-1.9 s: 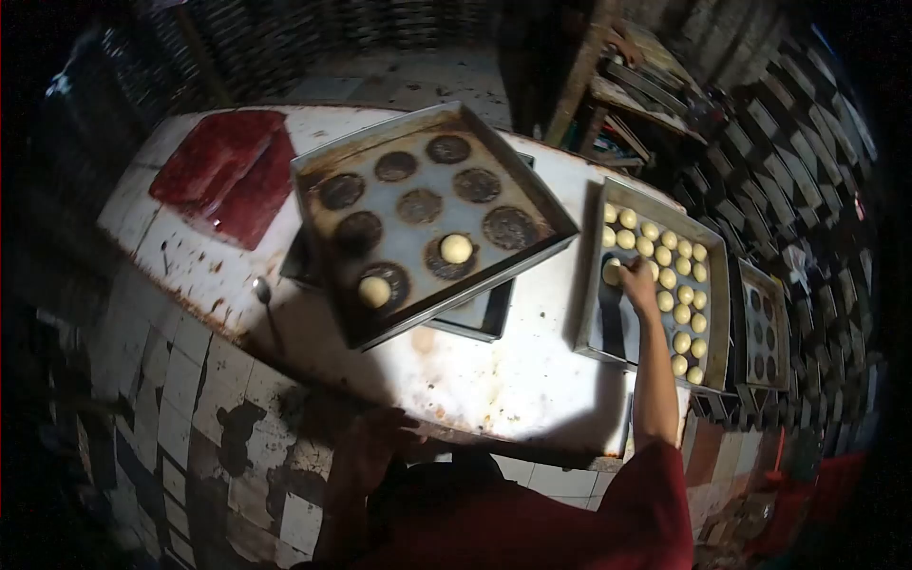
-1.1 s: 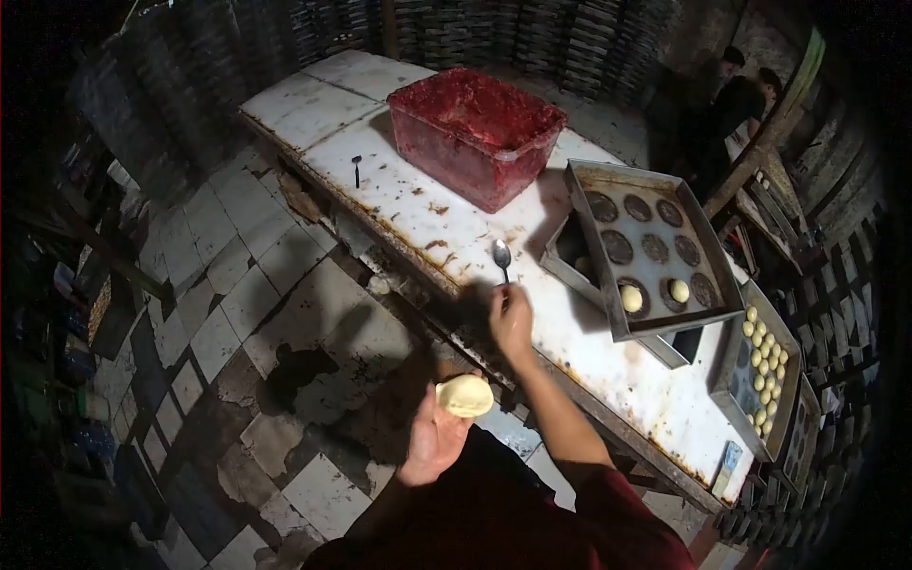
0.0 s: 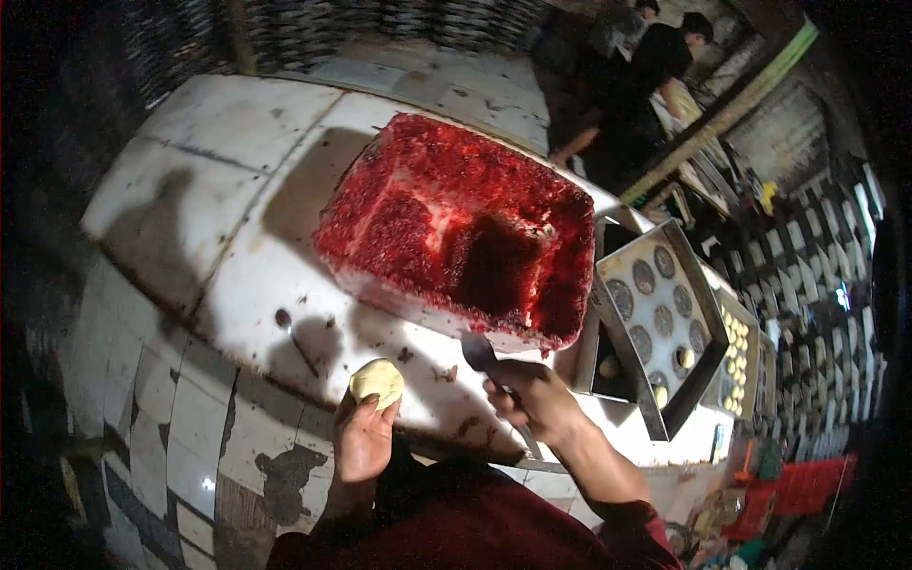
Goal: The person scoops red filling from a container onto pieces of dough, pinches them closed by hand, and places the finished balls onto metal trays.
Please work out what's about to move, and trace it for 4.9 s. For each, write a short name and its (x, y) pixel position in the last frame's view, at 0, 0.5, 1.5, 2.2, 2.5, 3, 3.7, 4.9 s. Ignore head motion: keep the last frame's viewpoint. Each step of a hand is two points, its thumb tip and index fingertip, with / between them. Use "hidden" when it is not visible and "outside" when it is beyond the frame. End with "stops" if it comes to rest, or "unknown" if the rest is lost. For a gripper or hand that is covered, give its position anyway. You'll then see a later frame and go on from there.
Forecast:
pale yellow dough ball: (376, 383) (404, 354) (388, 353) (534, 472) (480, 535) (496, 549) (555, 512) outside
large metal spoon: (494, 376) (488, 254) (556, 299) (556, 418) (544, 410) (553, 471) (544, 419) (562, 420)
left hand: (373, 400)/(370, 369) (393, 358)/(413, 350) (350, 360)/(394, 324) (499, 484)/(532, 455) (458, 555)/(475, 521) (495, 553)/(498, 536) (560, 519)/(544, 493) outside/(616, 558)
right hand: (494, 376)/(488, 371) (492, 238)/(487, 216) (562, 304)/(545, 283) (602, 436)/(590, 439) (577, 434)/(559, 425) (565, 502)/(557, 495) (563, 431)/(561, 422) outside/(628, 568)

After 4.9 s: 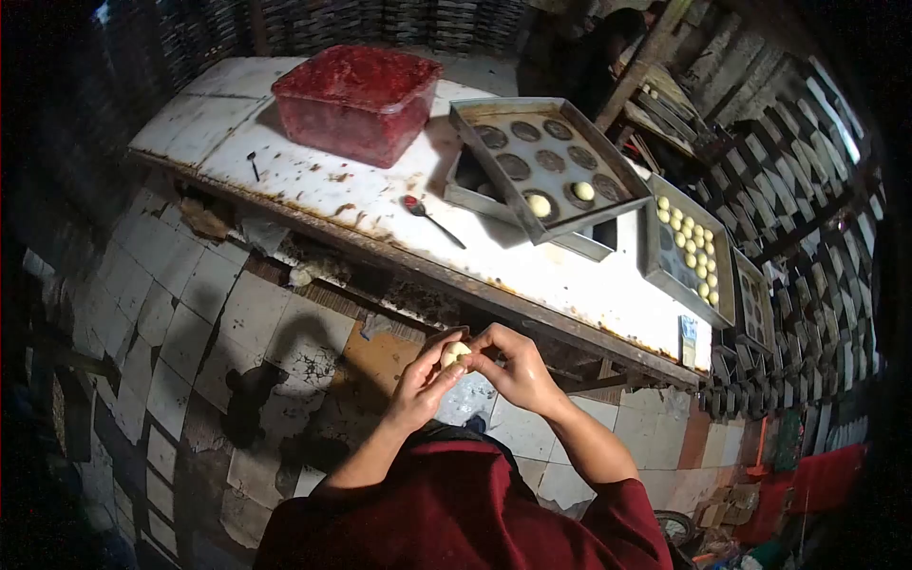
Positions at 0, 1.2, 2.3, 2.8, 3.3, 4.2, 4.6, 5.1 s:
pale yellow dough ball: (455, 355) (553, 291) (628, 320) (591, 281) (546, 157) (512, 162) stops
pale yellow dough ball: (703, 289) (703, 289) (703, 289) (703, 289) (703, 289) (703, 289) (704, 286) (519, 366)
left hand: (453, 363)/(458, 334) (565, 283)/(574, 267) (646, 327)/(648, 311) (608, 281)/(610, 269) (496, 169)/(514, 175) (567, 253)/(568, 256) (757, 286)/(753, 285) (492, 364)/(516, 348)
right hand: (466, 361)/(475, 353) (573, 291)/(579, 281) (659, 319)/(661, 307) (617, 272)/(621, 264) (541, 149)/(552, 129) (659, 182)/(662, 178) (688, 293)/(691, 294) (539, 400)/(537, 384)

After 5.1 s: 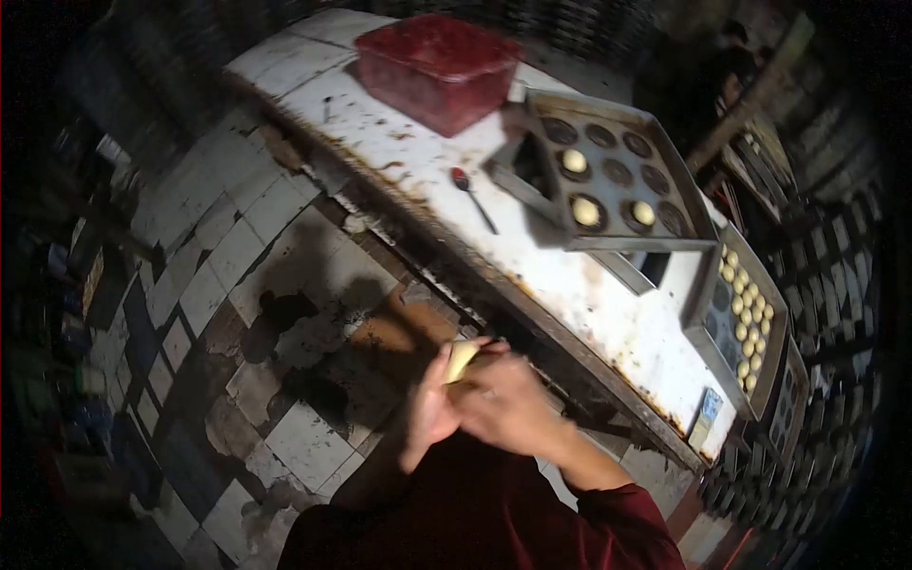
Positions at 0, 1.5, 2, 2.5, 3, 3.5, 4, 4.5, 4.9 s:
pale yellow dough ball: (460, 359) (403, 160) (390, 94) (409, 176) (369, 251) (376, 337) (514, 437) (543, 443) (484, 328)
large metal spoon: (473, 198) (444, 172) (446, 185) (459, 191) (474, 205) stops
left hand: (451, 351)/(487, 346) (395, 151)/(408, 159) (373, 99)/(390, 95) (394, 174)/(411, 161) (355, 273)/(378, 258) (367, 338)/(398, 329) (500, 445)/(513, 423) (520, 426)/(544, 413) (464, 306)/(493, 302)
right hand: (482, 409)/(488, 392) (433, 154)/(435, 153) (448, 190)/(448, 165) (437, 177)/(435, 182) (375, 215)/(378, 221) (378, 368)/(388, 326) (528, 449)/(535, 442) (551, 469)/(581, 454) (487, 366)/(500, 360)

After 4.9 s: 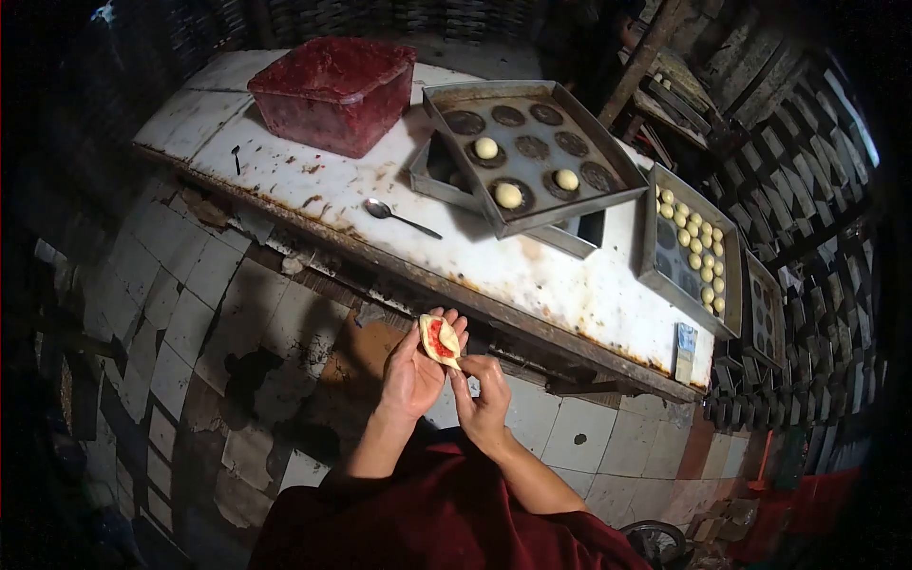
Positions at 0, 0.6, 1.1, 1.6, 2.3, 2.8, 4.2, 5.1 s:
pale yellow dough ball: (439, 339) (438, 276) (525, 254) (481, 243) (381, 307) (508, 286) (370, 252) (519, 246)
left hand: (414, 323)/(440, 312) (431, 264)/(436, 242) (511, 257)/(510, 236) (459, 238)/(472, 233) (367, 285)/(391, 282) (506, 308)/(508, 250) (361, 234)/(366, 216) (508, 240)/(510, 228)
right hand: (454, 374)/(463, 365) (454, 297)/(456, 279) (535, 246)/(535, 235) (487, 266)/(499, 250) (396, 330)/(400, 309) (518, 293)/(516, 268) (378, 254)/(387, 238) (532, 274)/(543, 268)

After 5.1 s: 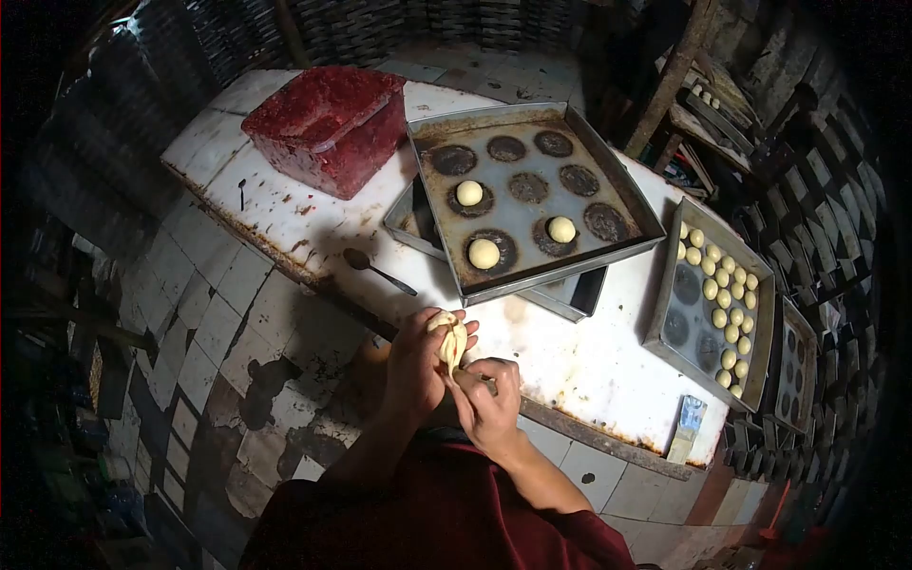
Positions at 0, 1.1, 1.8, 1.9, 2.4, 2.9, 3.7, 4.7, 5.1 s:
pale yellow dough ball: (450, 339) (347, 322) (504, 373) (507, 377) (469, 370) (366, 339) (480, 343) (463, 316) (413, 305)
left hand: (441, 331)/(449, 313) (352, 314)/(363, 296) (494, 389)/(520, 352) (502, 388)/(517, 349) (458, 357)/(470, 348) (369, 336)/(377, 327) (470, 356)/(481, 315) (459, 325)/(468, 309) (414, 300)/(422, 292)
right hand: (461, 373)/(469, 371) (336, 345)/(350, 311) (515, 377)/(526, 362) (518, 382)/(526, 367) (477, 391)/(480, 371) (374, 355)/(382, 334) (492, 359)/(499, 352) (479, 324)/(486, 312) (425, 306)/(432, 297)

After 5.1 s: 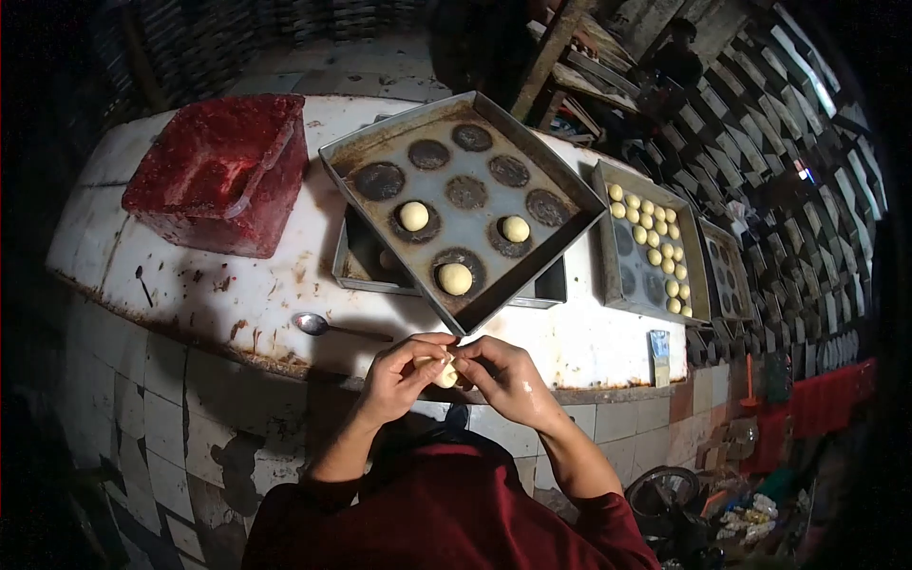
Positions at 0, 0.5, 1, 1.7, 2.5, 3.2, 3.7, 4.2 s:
pale yellow dough ball: (445, 372) (463, 374) (569, 391) (534, 426) (435, 412) (562, 383) (589, 362) (497, 312)
left hand: (441, 366)/(447, 354) (474, 372)/(471, 360) (565, 392)/(566, 369) (539, 433)/(542, 406) (435, 411)/(434, 388) (552, 367)/(555, 352) (592, 366)/(589, 347) (499, 316)/(503, 291)
right hand: (461, 369)/(461, 356) (489, 388)/(493, 370) (584, 394)/(586, 384) (550, 425)/(551, 414) (451, 420)/(451, 410) (581, 384)/(580, 372) (600, 357)/(599, 349) (516, 316)/(524, 301)

